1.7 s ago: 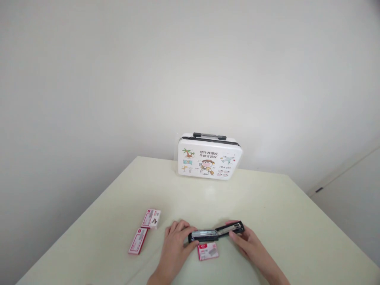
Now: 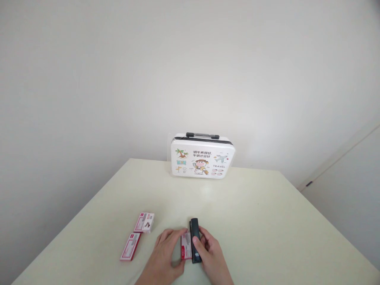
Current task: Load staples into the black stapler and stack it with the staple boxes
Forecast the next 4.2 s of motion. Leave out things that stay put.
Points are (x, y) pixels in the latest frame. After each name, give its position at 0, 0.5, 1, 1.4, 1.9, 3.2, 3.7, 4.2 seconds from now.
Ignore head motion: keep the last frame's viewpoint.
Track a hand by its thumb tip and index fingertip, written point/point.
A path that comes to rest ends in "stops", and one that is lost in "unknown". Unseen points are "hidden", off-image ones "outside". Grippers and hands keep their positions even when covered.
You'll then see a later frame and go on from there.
black stapler: (195, 240) (195, 239) (195, 240) (198, 248) stops
pink and white staple box: (131, 246) (137, 251) (182, 244) (189, 257) stops
small white box with a dark picture: (148, 222) (148, 222) (148, 222) (148, 222) (148, 222) (149, 221) (169, 221) (187, 230)
left hand: (179, 262)/(189, 232) (139, 257)/(136, 236) (176, 258)/(184, 233) (189, 277)/(197, 247) (140, 226)/(145, 211) (146, 217)/(145, 214) (170, 216)/(170, 213) (191, 217)/(194, 212)
right hand: (195, 238)/(194, 227) (196, 238)/(195, 228) (195, 238)/(194, 228) (198, 247)/(197, 235) (200, 246)/(198, 235) (197, 275)/(209, 240) (199, 281)/(204, 239) (200, 280)/(203, 239)

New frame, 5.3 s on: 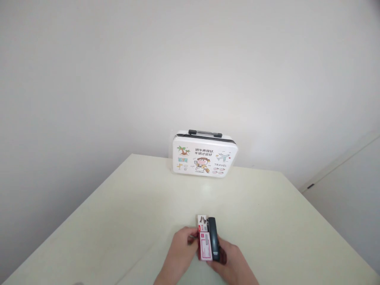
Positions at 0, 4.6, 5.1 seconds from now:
pink and white staple box: (205, 245) (253, 234) (253, 234)
small white box with a dark picture: (202, 222) (242, 215) (242, 215)

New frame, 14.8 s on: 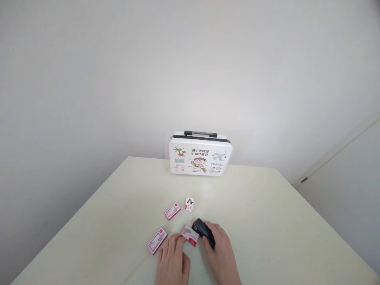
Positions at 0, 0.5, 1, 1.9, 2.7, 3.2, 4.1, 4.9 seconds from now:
black stapler: (204, 231) (204, 229) (192, 231) (207, 225) (207, 225) (207, 225) (207, 225) (193, 226)
red and grey staple box: (190, 235) (188, 239) (193, 260) (198, 255) (191, 254) (190, 254) (198, 246) (198, 246)
left hand: (182, 254)/(186, 239) (184, 255)/(191, 243) (187, 261)/(191, 242) (189, 266)/(191, 251) (188, 262)/(190, 243) (188, 262)/(190, 242) (190, 249)/(191, 242) (196, 256)/(195, 235)
right hand: (208, 238)/(203, 224) (209, 235)/(203, 222) (188, 229)/(191, 226) (204, 247)/(206, 261) (193, 233)/(193, 231) (188, 236)/(187, 238) (213, 242)/(216, 247) (196, 230)/(198, 225)

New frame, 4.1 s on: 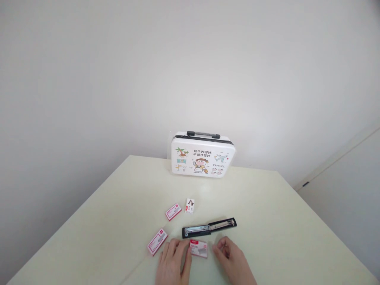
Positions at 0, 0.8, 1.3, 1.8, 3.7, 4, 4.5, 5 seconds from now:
black stapler: (209, 228) (194, 228) (200, 223) (202, 222) (154, 232) stops
red and grey staple box: (199, 249) (199, 248) (165, 254) (169, 230) (142, 239) stops
pink and white staple box: (157, 241) (157, 241) (157, 241) hidden (131, 241) stops
pink and white staple box: (173, 211) (173, 211) (173, 211) (174, 210) (140, 218) stops
left hand: (191, 251)/(191, 244) (196, 259)/(196, 237) (163, 259)/(162, 251) (168, 234)/(173, 210) unknown
right hand: (214, 245)/(217, 250) (197, 232)/(199, 226) (204, 228)/(206, 225) (206, 227)/(209, 225) (204, 237)/(205, 218) (203, 240)/(204, 221) stops

